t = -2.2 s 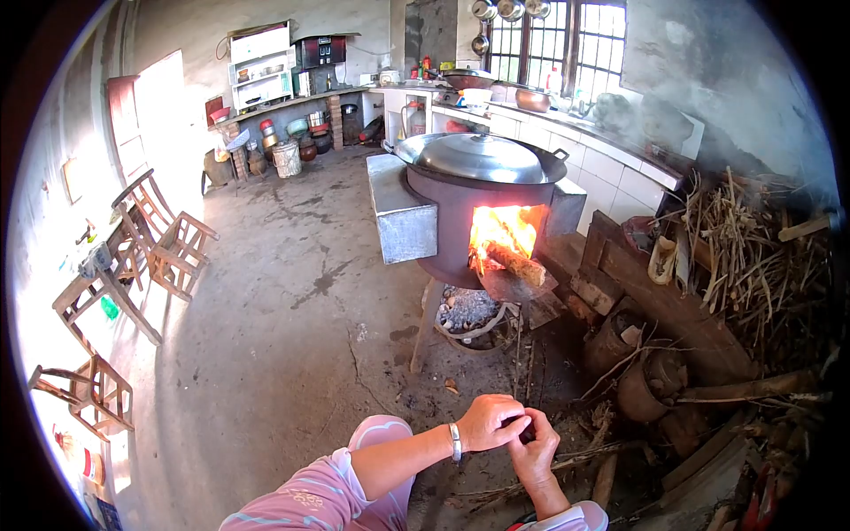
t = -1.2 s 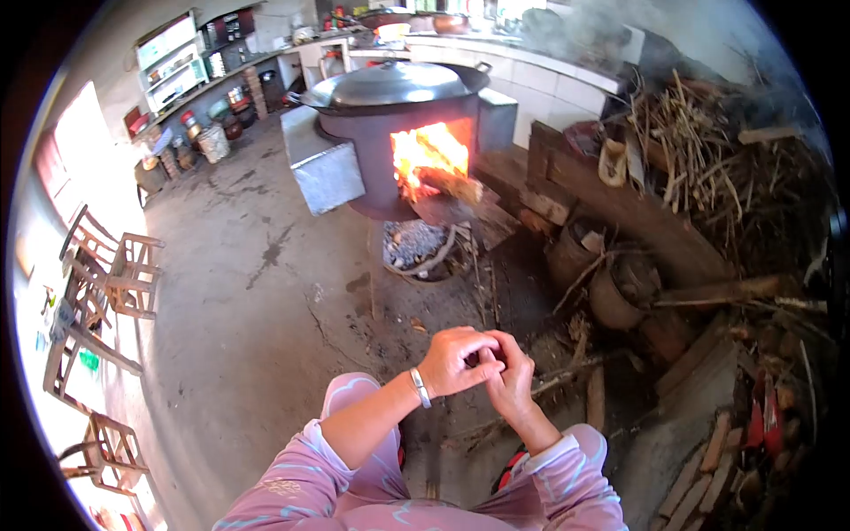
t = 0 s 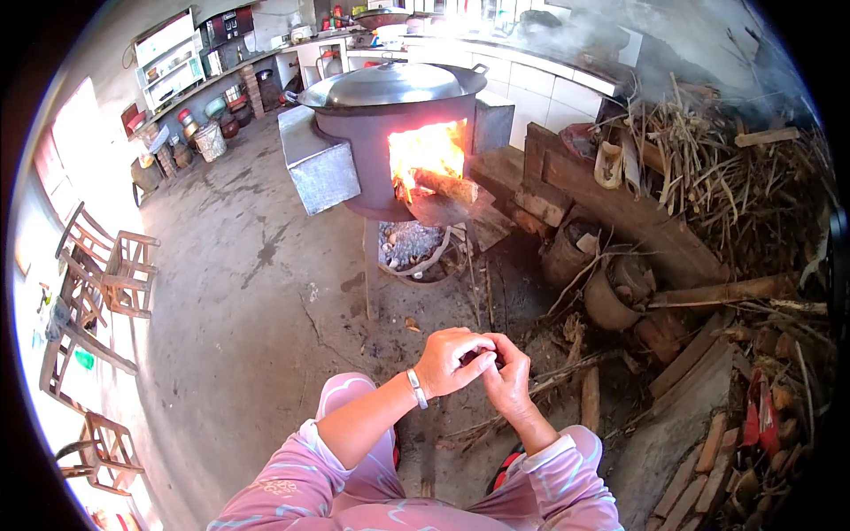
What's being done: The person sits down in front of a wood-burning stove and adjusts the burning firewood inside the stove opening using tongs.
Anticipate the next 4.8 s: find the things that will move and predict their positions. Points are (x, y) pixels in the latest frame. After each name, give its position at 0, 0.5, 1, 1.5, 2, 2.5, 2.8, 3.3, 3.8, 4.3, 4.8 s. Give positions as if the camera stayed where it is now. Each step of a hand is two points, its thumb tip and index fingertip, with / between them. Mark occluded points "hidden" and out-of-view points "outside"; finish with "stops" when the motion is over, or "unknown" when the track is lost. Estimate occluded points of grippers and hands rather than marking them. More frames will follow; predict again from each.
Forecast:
long iron fire tongs: (471, 357) (467, 348) (468, 374) (471, 405) (476, 453) (454, 419) (478, 447) (499, 389) (478, 323) (459, 244) (429, 217)
left hand: (491, 357)/(490, 347) (487, 342)/(487, 327) unknown
right hand: (478, 350)/(481, 339) (487, 343)/(484, 337) (489, 343)/(486, 339) (497, 397)/(492, 391) (496, 498)/(515, 490) (501, 484)/(506, 488) (505, 482)/(501, 483) (567, 527)/(529, 509) (526, 433)/(496, 411) (493, 274)/(461, 265) (478, 210)/(447, 202)

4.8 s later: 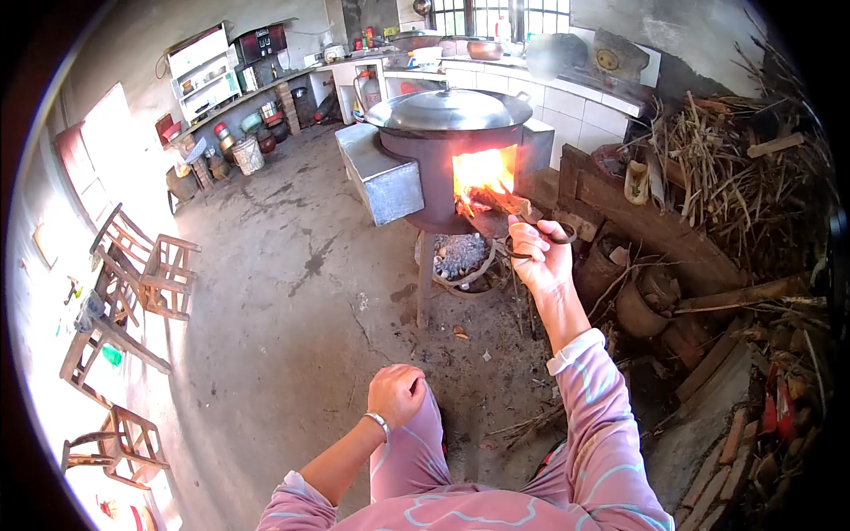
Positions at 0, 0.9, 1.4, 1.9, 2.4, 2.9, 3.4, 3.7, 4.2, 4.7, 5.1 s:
long iron fire tongs: (506, 226) (497, 210) (479, 204) (501, 233) (567, 309) (594, 311) (549, 341) (539, 381) (521, 404) stops
right hand: (544, 221)/(521, 215) (512, 240)/(499, 233) (494, 227)/(477, 222) (533, 260)/(512, 264) (580, 417)/(567, 389) (592, 410)/(584, 384) (561, 407)/(551, 396) (546, 408)/(541, 406) (508, 434)/(510, 433) (505, 435)/(515, 439) (506, 432)/(516, 439)

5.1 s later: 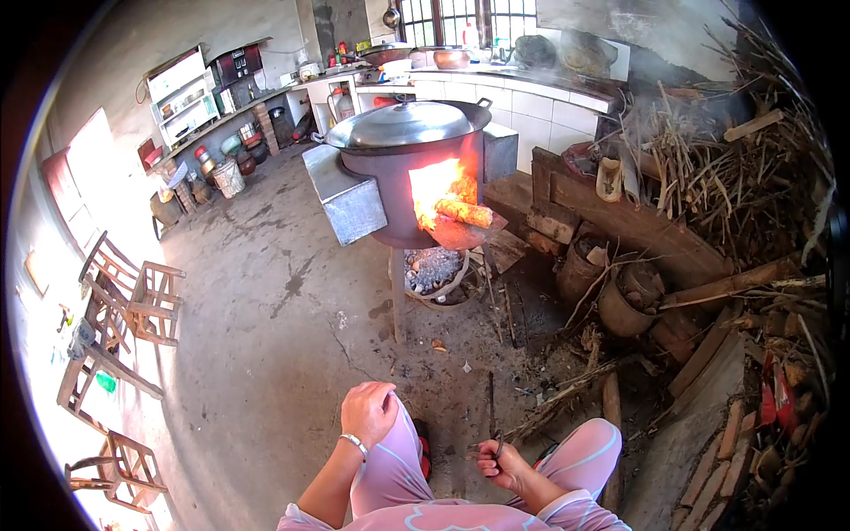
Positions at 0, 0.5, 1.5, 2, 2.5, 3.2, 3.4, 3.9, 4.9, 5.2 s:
long iron fire tongs: (491, 416) (491, 413) (487, 415) (484, 416) (486, 415) (493, 414) (485, 405) (517, 354) (490, 273) (486, 267)
right hand: (480, 446)/(491, 452) (479, 445)/(489, 451) (481, 442)/(485, 448) (480, 445)/(489, 449) (482, 442)/(486, 449) (485, 441)/(495, 446) (501, 441)/(493, 441) (588, 479)/(556, 457) (543, 326)/(525, 326) (535, 320)/(519, 313)

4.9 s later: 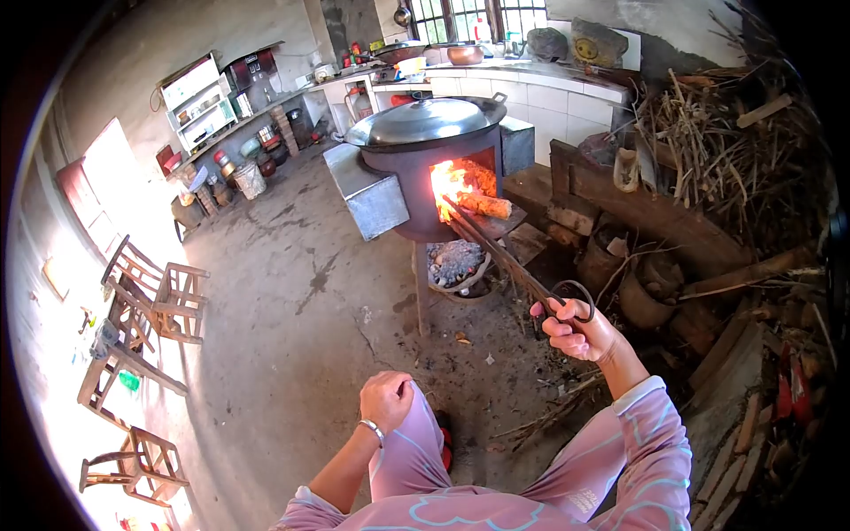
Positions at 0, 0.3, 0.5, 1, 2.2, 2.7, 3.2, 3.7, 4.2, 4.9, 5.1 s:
long iron fire tongs: (507, 262) (504, 255) (504, 256) (498, 249) (484, 243) (523, 288) (565, 321) (526, 372) (487, 406) stops
right hand: (560, 312)/(542, 312) (552, 306)/(537, 300) (549, 310)/(535, 303) (536, 309)/(522, 298) (506, 289)/(495, 289) (536, 378)/(526, 355) (548, 398)/(547, 374) (539, 390)/(534, 389) (468, 447)/(470, 450) stops

